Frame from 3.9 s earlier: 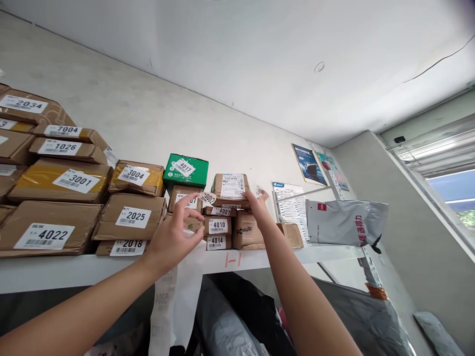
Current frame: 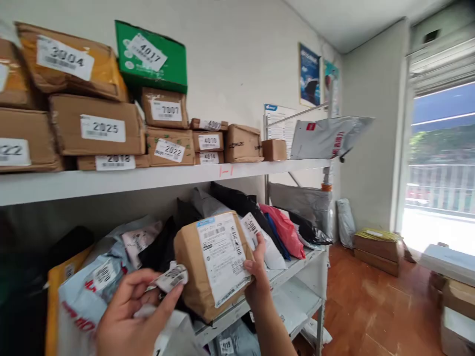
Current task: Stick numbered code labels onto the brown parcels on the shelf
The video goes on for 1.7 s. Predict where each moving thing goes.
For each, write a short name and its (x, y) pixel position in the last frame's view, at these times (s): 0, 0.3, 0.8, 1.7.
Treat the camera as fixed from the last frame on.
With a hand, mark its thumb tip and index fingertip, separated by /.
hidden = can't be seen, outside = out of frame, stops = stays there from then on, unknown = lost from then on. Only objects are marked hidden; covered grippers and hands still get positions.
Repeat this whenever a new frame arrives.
small brown parcel with shipping label: (213, 263) (226, 261) (225, 263) (231, 279)
white code label 5002: (171, 278) (183, 277) (179, 274) (175, 289)
white code label 5001: (252, 226) (253, 235) (251, 243) (254, 258)
long white strip of labels: (174, 336) (183, 339) (174, 333) outside
left hand: (174, 283)/(153, 280) (181, 280)/(166, 277) (174, 280)/(162, 276) (171, 295)/(161, 290)
right hand: (247, 260)/(254, 231) (250, 259)/(257, 238) (245, 264)/(252, 243) (253, 274)/(260, 261)

